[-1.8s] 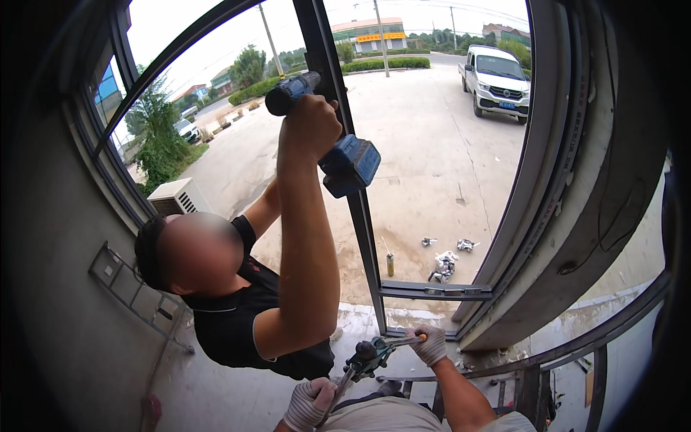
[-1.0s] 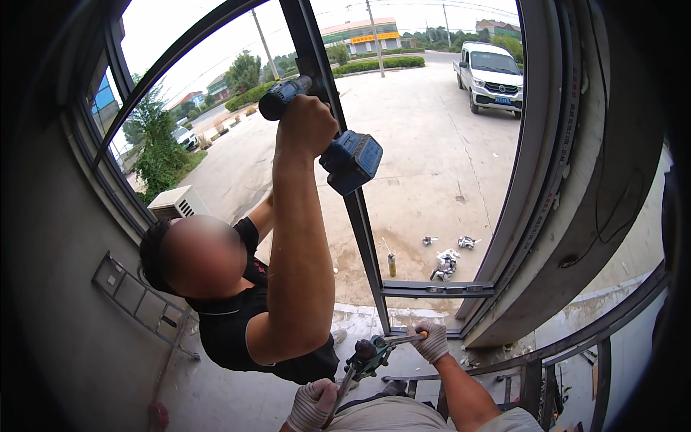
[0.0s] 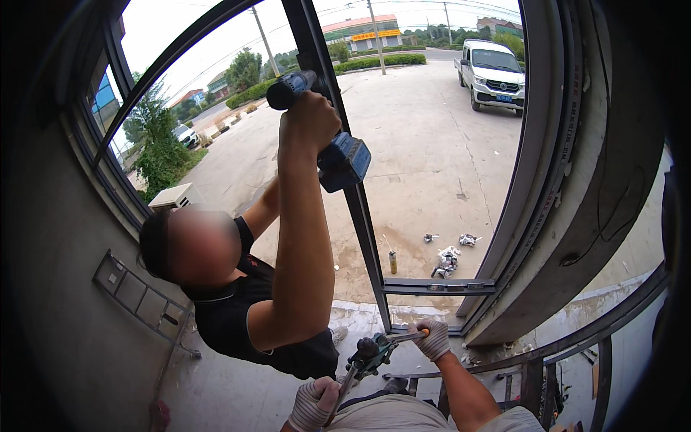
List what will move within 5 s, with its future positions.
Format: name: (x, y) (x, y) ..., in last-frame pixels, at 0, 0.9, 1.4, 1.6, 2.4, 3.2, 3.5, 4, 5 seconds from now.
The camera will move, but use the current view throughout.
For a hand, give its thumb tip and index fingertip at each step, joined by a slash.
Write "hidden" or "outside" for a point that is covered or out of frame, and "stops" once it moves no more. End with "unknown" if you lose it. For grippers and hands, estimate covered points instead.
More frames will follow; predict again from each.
long-handled green rivet gun: (371, 355) (357, 223) (361, 146) (342, 134) (316, 110) (310, 96) (302, 84) (296, 76) (296, 77)
left hand: (333, 384)/(342, 394) (309, 372)/(313, 378) (267, 316)/(279, 321) (234, 291)/(255, 296) (202, 254)/(218, 248) (147, 206)/(164, 205) (134, 174)/(150, 181) (133, 161)/(145, 169) (128, 163)/(145, 166)
right hand: (409, 327)/(415, 333) (410, 288)/(420, 301) (405, 253)/(410, 269) (400, 237)/(407, 252) (389, 198)/(398, 213) (444, 148)/(453, 137) (457, 80)/(481, 77) (499, 45)/(449, 44) (183, 178)/(219, 174)

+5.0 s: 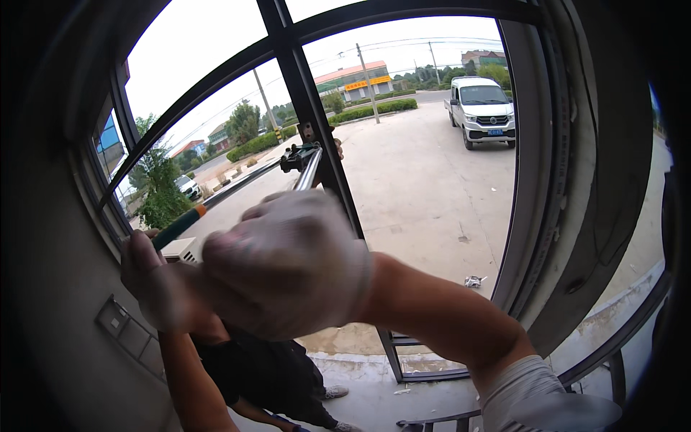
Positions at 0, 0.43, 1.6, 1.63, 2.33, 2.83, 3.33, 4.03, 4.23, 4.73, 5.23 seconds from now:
long-handled green rivet gun: (300, 160) (306, 154) (283, 159) (282, 159) (360, 332) (394, 353) (343, 405) (438, 429) (473, 400) (493, 386) (486, 397)
left hand: (138, 234)/(154, 235) (144, 207)/(155, 213) (71, 250)/(87, 247) (66, 259)/(83, 255) (136, 379)/(151, 377) (168, 406)/(185, 411) (252, 431)/outside outside outside outside outside
right hand: (205, 278)/(237, 270) (517, 133)/(495, 119) (267, 414)/(264, 412) (277, 414)/(270, 410) (402, 373)/(398, 360) (410, 372)/(412, 360) (393, 390)/(393, 379) (417, 410)/(411, 398) (436, 399)/(428, 390) (457, 406)/(454, 401) (440, 426)/(441, 423)

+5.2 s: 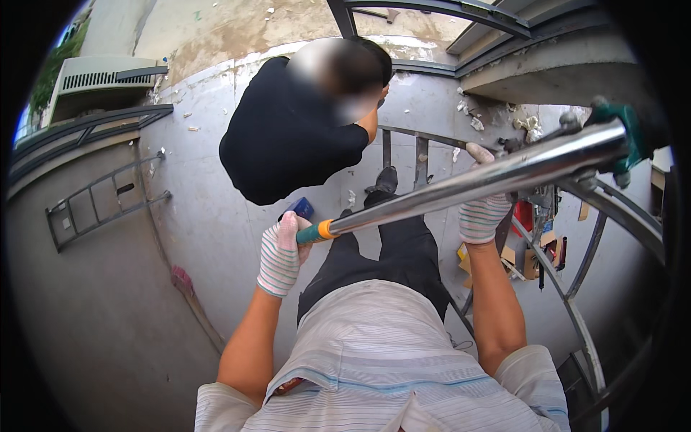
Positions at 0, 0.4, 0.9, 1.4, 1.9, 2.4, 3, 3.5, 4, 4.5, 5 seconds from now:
long-handled green rivet gun: (578, 157) (437, 145) (314, 206) (270, 207) (237, 204) (281, 206) (340, 229) (367, 228) (351, 231) (339, 241) (340, 242)
handful of dark rivets: hidden hidden hidden hidden hidden hidden (302, 282) (310, 272) (294, 266) (288, 262) hidden
left hand: (287, 210)/(309, 241) (288, 200)/(305, 218) (260, 257)/(274, 272) (249, 262)/(264, 272) (253, 258)/(267, 266) (270, 263)/(282, 271) (301, 271)/(309, 277) (304, 261)/(313, 265) (282, 254)/(288, 254) (275, 245)/(284, 245) (269, 240)/(285, 240)
right hand: (472, 169)/(470, 161) (408, 193)/(405, 182) (328, 269)/(328, 260) (304, 267)/(303, 258) (289, 254)/(290, 243) (326, 262)/(326, 252) (402, 268)/(401, 259) (421, 274)/(420, 268) (407, 279)/(405, 272) (395, 285)/(394, 279) (397, 288)/(398, 280)

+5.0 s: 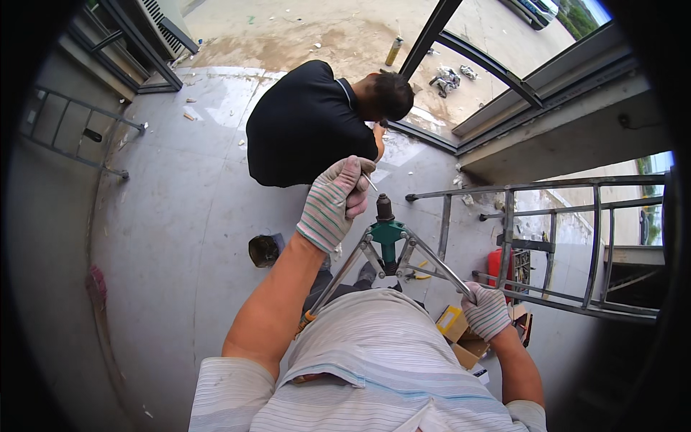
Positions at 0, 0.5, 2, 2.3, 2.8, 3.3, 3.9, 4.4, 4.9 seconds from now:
long-handled green rivet gun: (387, 242) (386, 242) (385, 242) (383, 241) (375, 239) (379, 214) (377, 218) (377, 220) (375, 225)
left hand: (351, 159)/(372, 170) (369, 160)/(382, 176) (388, 186)/(396, 201) (368, 186)/(381, 202) (338, 268)/(333, 285) (345, 250)/(337, 270) (345, 249)/(336, 271) (352, 262)/(335, 269) (349, 262)/(337, 269)
right hand: (466, 299)/(464, 290) (470, 298)/(466, 289) (498, 289)/(510, 290) (494, 289)/(504, 290) (464, 295)/(471, 294) (443, 282)/(448, 285) (440, 286)/(445, 287) (438, 286)/(443, 288) (437, 298)/(441, 297)

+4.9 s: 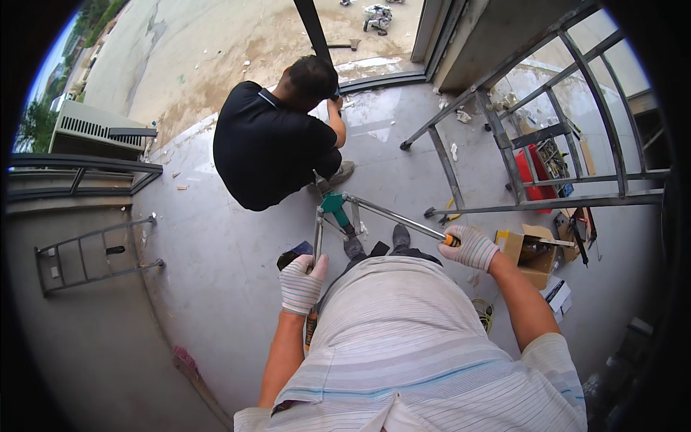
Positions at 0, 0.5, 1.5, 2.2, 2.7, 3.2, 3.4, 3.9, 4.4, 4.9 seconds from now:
long-handled green rivet gun: (336, 210) (340, 212) (378, 110) (346, 93) (335, 93) stops
left hand: (325, 258)/(320, 267) (322, 257)/(316, 264) (356, 166)/(348, 175) (343, 135)/(340, 142) (334, 132)/(332, 139) (327, 128)/(323, 135) (324, 135)/(320, 142) (343, 137)/(339, 143) (326, 137)/(322, 144) (320, 135)/(316, 141)
right hand: (440, 250)/(449, 244) (444, 271)/(456, 274) (450, 142)/(460, 150) (392, 101)/(401, 103) (382, 102)/(391, 104) (379, 104)/(388, 108) (375, 104)/(385, 109) (355, 125)/(361, 133) (377, 103)/(384, 107) (378, 99)/(385, 102)

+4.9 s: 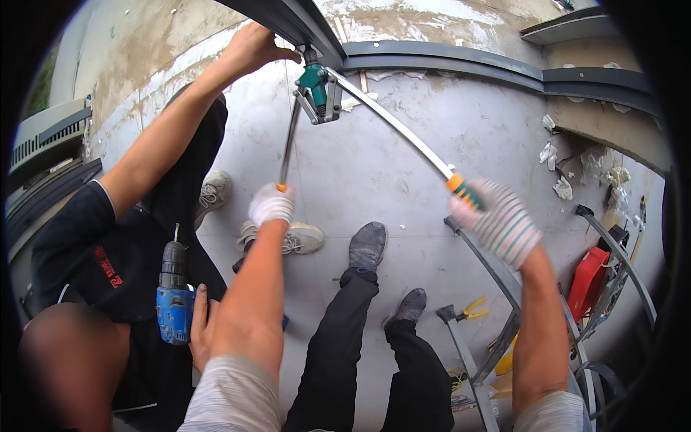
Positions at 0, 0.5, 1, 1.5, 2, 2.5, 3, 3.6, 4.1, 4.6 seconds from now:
long-handled green rivet gun: (316, 89) (316, 90) (377, 126) (492, 280) outside outside outside outside outside outside
left hand: (284, 184)/(277, 191) (295, 205)/(284, 210) (351, 240)/(341, 241) (405, 359)/(387, 354) outside outside outside unknown
right hand: (454, 198)/(466, 202) (385, 225)/(400, 236) (379, 260)/(379, 272) (467, 431)/outside outside outside outside outside stops

